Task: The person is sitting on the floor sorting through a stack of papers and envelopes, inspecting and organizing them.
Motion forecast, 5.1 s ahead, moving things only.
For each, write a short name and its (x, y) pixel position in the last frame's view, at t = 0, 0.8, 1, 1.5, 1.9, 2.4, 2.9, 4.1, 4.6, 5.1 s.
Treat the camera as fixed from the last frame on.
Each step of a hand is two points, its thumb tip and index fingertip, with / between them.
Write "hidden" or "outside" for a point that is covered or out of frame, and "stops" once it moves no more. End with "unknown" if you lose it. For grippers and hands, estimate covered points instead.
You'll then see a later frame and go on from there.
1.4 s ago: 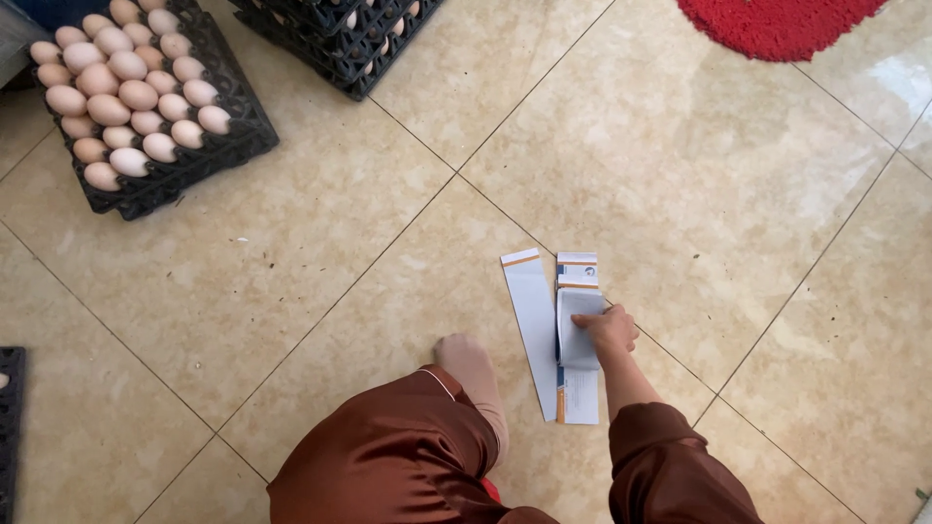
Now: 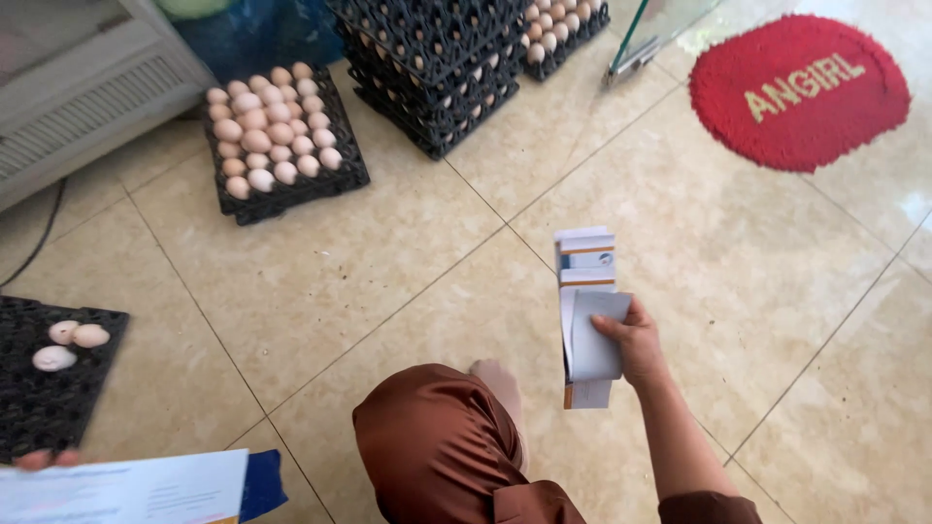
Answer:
bundle of cut envelope strips: (590, 320) (391, 367) (379, 426) (372, 471) outside outside (439, 491) outside (411, 493) (500, 319)
long white and blue VNI envelope stack: hidden (141, 428) (106, 474) outside outside outside outside outside outside outside
right hand: (592, 320)/(606, 305) (417, 390)/(414, 281) (390, 433)/(400, 301) (394, 477)/(405, 327) outside/(482, 512) (425, 469)/(478, 420) (458, 350)/(524, 313) outside/(458, 512) (398, 495)/(390, 448) (500, 317)/(487, 321)

